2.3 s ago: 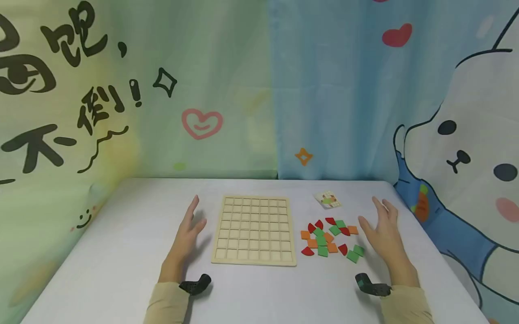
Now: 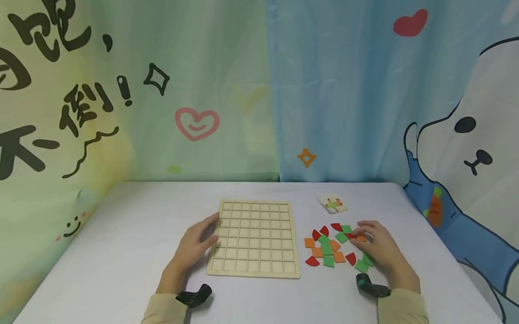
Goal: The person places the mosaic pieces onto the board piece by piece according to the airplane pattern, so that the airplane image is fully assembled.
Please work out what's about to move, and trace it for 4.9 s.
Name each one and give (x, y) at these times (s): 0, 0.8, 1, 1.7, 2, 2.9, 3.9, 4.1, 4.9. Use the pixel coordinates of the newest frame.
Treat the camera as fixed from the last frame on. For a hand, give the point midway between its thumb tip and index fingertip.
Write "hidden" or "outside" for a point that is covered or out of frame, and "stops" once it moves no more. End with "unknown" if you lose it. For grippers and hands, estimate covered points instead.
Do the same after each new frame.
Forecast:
red quarter-circle tile: (351, 236) (351, 236) (350, 236) (351, 237) (352, 237) (355, 236) (323, 219) (307, 212) (296, 215)
right hand: (353, 237) (352, 236) (352, 236) (352, 237) (353, 236) (354, 236) (327, 215) (311, 208) (298, 215)

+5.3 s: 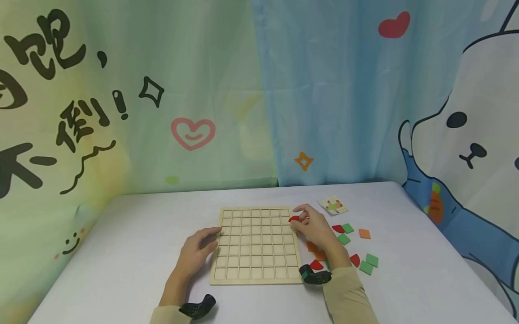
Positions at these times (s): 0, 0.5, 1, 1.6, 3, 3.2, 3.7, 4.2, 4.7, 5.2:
red quarter-circle tile: (294, 219) (292, 223) (285, 232) stops
right hand: (297, 216) (291, 226) (288, 230) (292, 227) (290, 224) (290, 224) (291, 225) (291, 226) (291, 226) (295, 222)

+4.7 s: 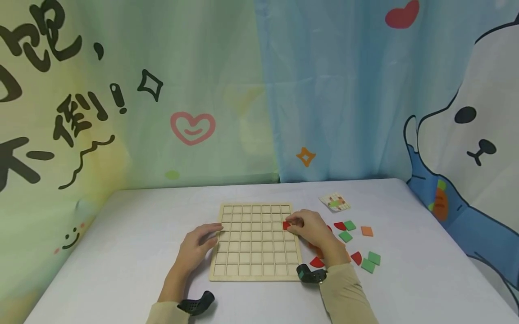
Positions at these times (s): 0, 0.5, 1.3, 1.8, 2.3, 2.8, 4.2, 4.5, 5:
orange square tile: (367, 231) (367, 231) (367, 231) (367, 231) (366, 231) (366, 232) (365, 226) (356, 218) (334, 218)
right hand: (292, 223) (296, 219) (356, 220) (364, 226) (369, 229) (369, 231) (367, 223) (358, 219) (338, 218)

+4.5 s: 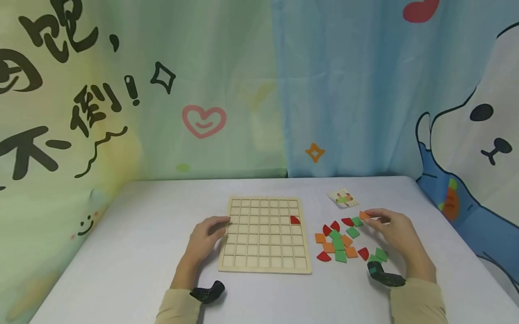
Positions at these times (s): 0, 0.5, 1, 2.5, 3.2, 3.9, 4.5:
orange square tile: (364, 215) (342, 214) (321, 217) (297, 229) stops
right hand: (366, 216) (346, 214) (326, 217) (302, 226) stops

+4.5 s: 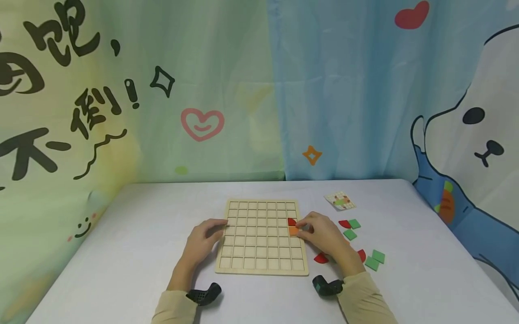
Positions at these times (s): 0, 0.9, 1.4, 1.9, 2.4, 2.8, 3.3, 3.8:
right hand: (301, 228) (342, 223) (348, 222) (348, 223) (347, 224) (346, 223) (342, 218) (338, 223)

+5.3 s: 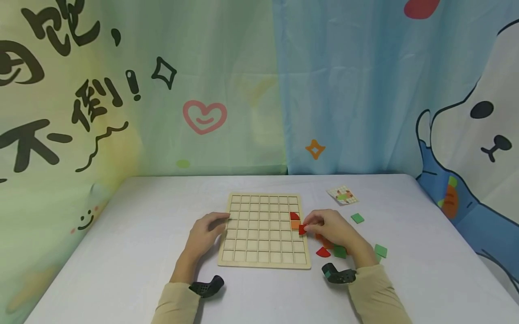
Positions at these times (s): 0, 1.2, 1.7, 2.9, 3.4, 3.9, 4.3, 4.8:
right hand: (309, 225) (305, 229) (302, 232) (301, 224) (307, 220) (354, 214) (357, 218) (347, 235)

